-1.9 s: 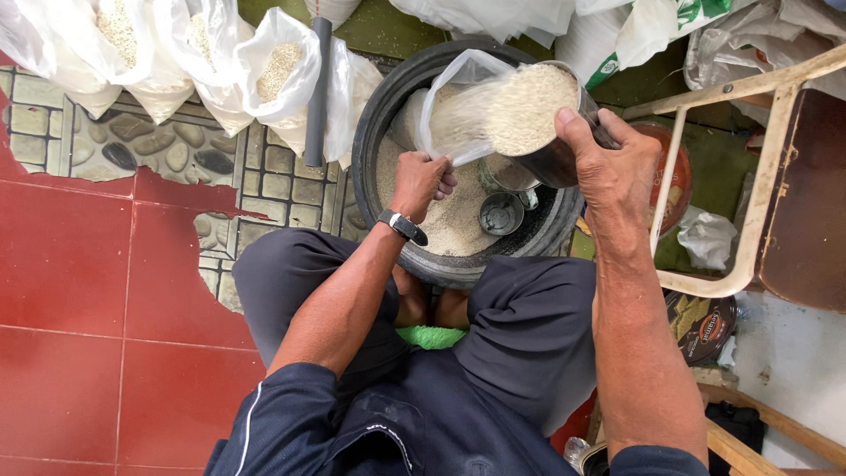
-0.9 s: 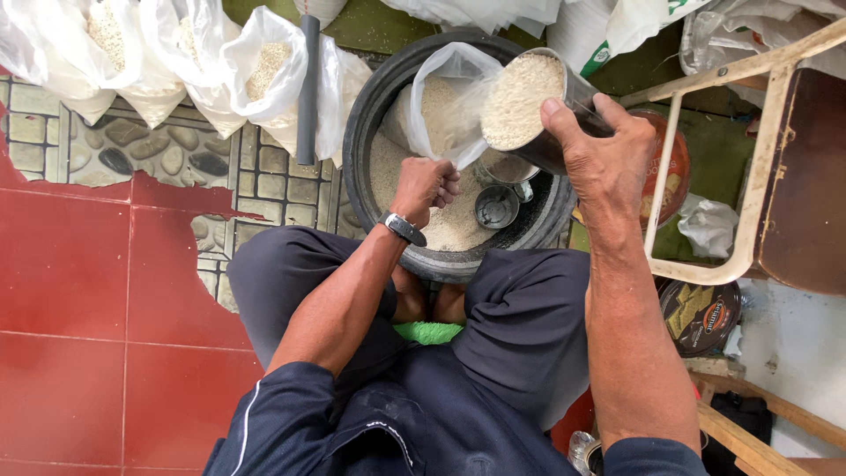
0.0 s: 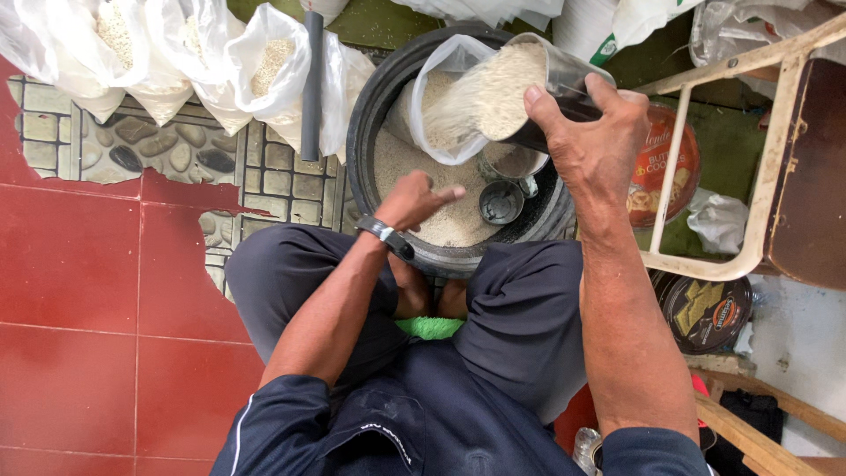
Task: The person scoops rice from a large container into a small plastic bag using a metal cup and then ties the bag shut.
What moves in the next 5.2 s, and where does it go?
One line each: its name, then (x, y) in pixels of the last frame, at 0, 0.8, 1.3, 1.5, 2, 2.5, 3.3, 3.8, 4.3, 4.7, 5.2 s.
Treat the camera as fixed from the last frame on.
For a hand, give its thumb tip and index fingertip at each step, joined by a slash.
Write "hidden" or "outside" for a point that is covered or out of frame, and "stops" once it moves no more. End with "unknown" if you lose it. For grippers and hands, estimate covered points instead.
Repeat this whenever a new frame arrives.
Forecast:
steel measuring cup: (539, 93) (548, 90) (558, 82) (552, 78) (556, 74) (550, 73) (567, 64) (559, 65) (565, 58) (562, 57) (571, 51)
left hand: (462, 188)/(428, 201) (419, 134)/(417, 155) (420, 137)/(417, 150) (419, 137)/(417, 151) (410, 133)/(413, 145) (409, 136)/(411, 147) (406, 137)/(410, 148) (407, 138)/(410, 148) (405, 134)/(411, 146) (403, 136)/(409, 148) (401, 116)/(407, 130)
right hand: (531, 94)/(575, 91) (527, 95)/(583, 74) (530, 92)/(586, 72) (523, 91)/(577, 75) (521, 87)/(574, 73) (513, 88)/(569, 71) (513, 88)/(579, 61) (503, 89)/(572, 59) (508, 85)/(571, 54) (504, 80)/(566, 48) (503, 76)/(568, 39)

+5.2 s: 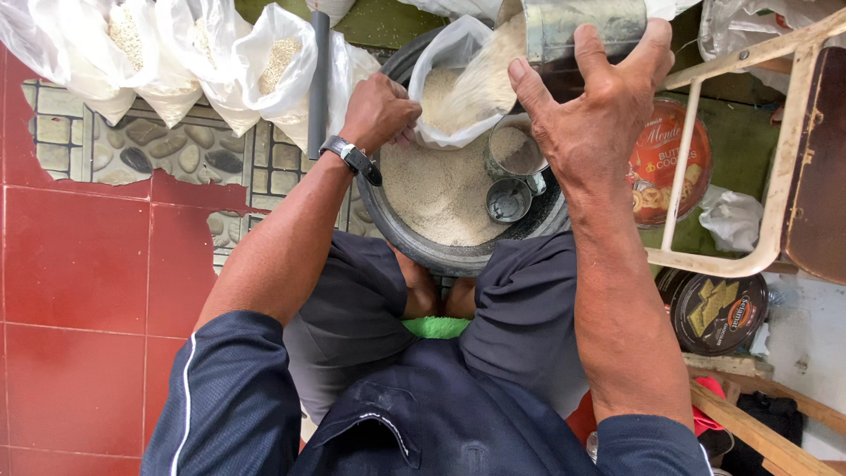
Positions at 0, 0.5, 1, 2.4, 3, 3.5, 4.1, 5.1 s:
steel measuring cup: (582, 40) (569, 42) (570, 40) (575, 36) (565, 44) (560, 48) stops
right hand: (513, 67)/(579, 28) (511, 71)/(569, 38) (508, 64)/(567, 33) (508, 51)/outside (501, 49)/outside (501, 50)/outside (504, 55)/outside (501, 49)/outside

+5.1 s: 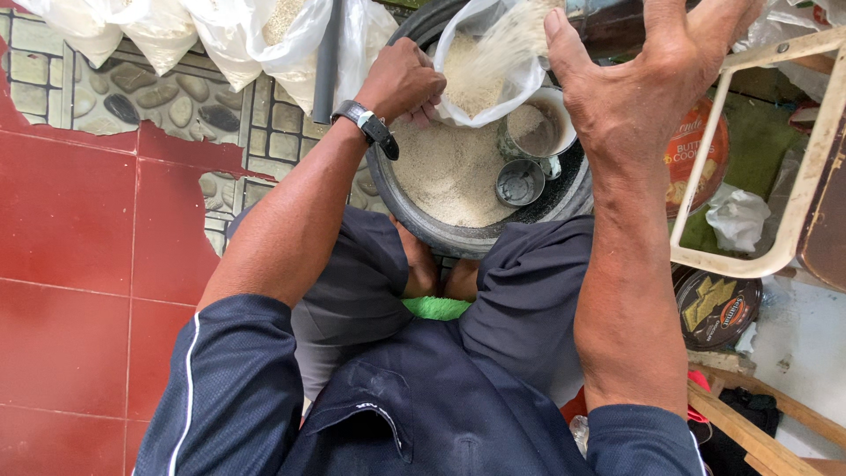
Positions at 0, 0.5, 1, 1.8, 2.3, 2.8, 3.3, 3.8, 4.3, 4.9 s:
steel measuring cup: (611, 19) (613, 18) (615, 18) (604, 23) (543, 95) (502, 143) (472, 179) (450, 192) stops
small plastic bag of rice: (484, 63) (484, 65) (487, 63) (488, 63) (487, 64) (484, 65) (490, 66) (477, 66) (480, 93) (466, 101)
left hand: (431, 96)/(438, 106) (431, 93)/(439, 106) (431, 89)/(439, 104) (438, 92)/(443, 107) (438, 94)/(444, 109) (435, 88)/(442, 105) (460, 50)/(422, 79) (434, 43)/(443, 46) (445, 120)/(455, 110) (429, 110)/(429, 117)
right hand: (546, 14)/outside (552, 10)/outside outside (547, 16)/outside unknown

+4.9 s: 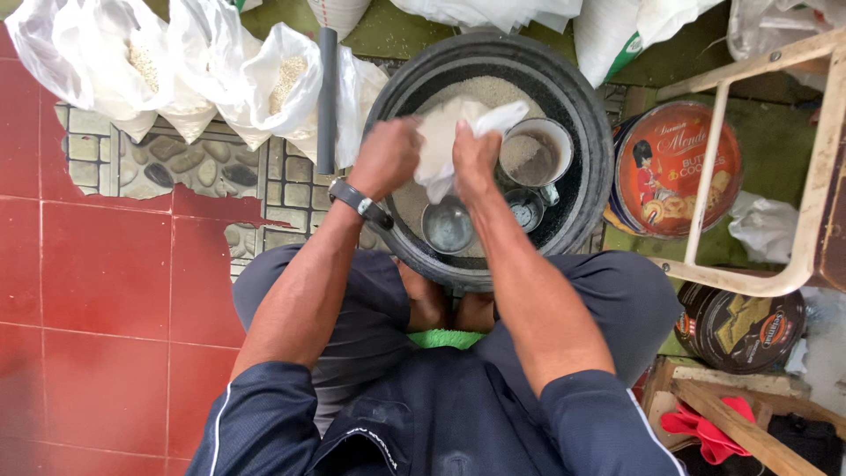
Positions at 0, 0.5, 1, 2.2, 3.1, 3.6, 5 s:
small plastic bag of rice: (456, 139) (481, 136) (499, 136) (509, 179) (506, 154) (508, 141) (224, 244)
left hand: (422, 150)/(424, 156) (422, 118)/(446, 145) (436, 150)/(433, 144) (503, 140)/(509, 161) (538, 252)/(531, 158) (491, 167)/(489, 163) (178, 248)/(187, 263)
right hand: (447, 111)/(466, 125) (491, 81)/(489, 98) (533, 92)/(528, 109) (520, 162)/(525, 172) (525, 116)/(546, 125) (485, 139)/(504, 152) (317, 162)/(340, 173)

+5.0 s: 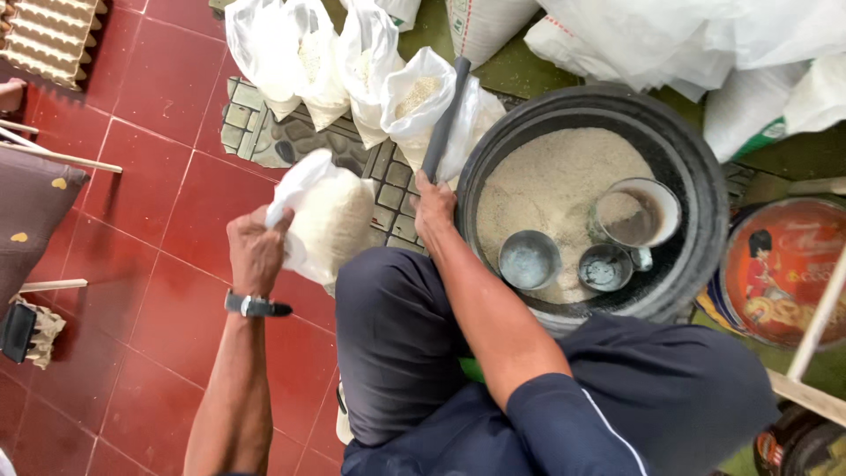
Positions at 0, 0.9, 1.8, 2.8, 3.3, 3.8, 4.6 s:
small plastic bag of rice: (324, 218) (393, 205) (425, 206) (428, 208) (425, 207) (425, 209) (431, 214)
grey plastic pipe: (444, 122) (635, 105) (585, 142) (575, 146) (494, 147) (449, 166) (442, 143)
left hand: (289, 210)/(292, 225) (383, 198)/(384, 207) (414, 194)/(402, 206) (410, 189)/(412, 193) (411, 196)/(387, 177) (418, 191)/(420, 176) (442, 190)/(426, 158)
right hand: (418, 170)/(433, 186) (599, 171)/(599, 167) (577, 222)/(580, 207) (564, 217)/(568, 198) (496, 227)/(500, 208) (435, 225)/(441, 212) (747, 211)/(732, 198)

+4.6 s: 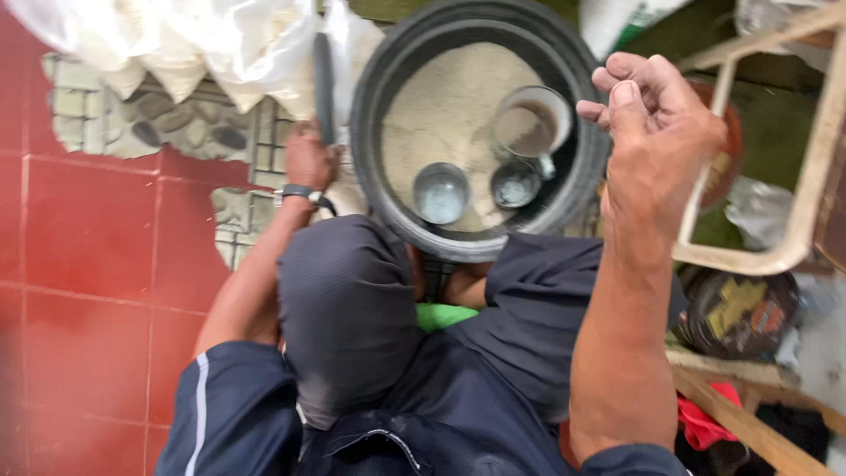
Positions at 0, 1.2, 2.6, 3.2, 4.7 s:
steel measuring cup: (440, 193) (440, 193) (440, 193) (440, 193) (472, 95)
green patterned enamel mug: (530, 124) (515, 111) (491, 77) (451, 121) (571, 64)
left hand: (339, 143)/(312, 111) (415, 116)/(402, 112) (388, 128)/(392, 148) (426, 142)/(427, 134) (447, 97)/(451, 93)
right hand: (610, 84)/(595, 75) (529, 111)/(527, 135) (461, 94)/(471, 105) (452, 128)/(470, 145) (610, 95)/(623, 112)

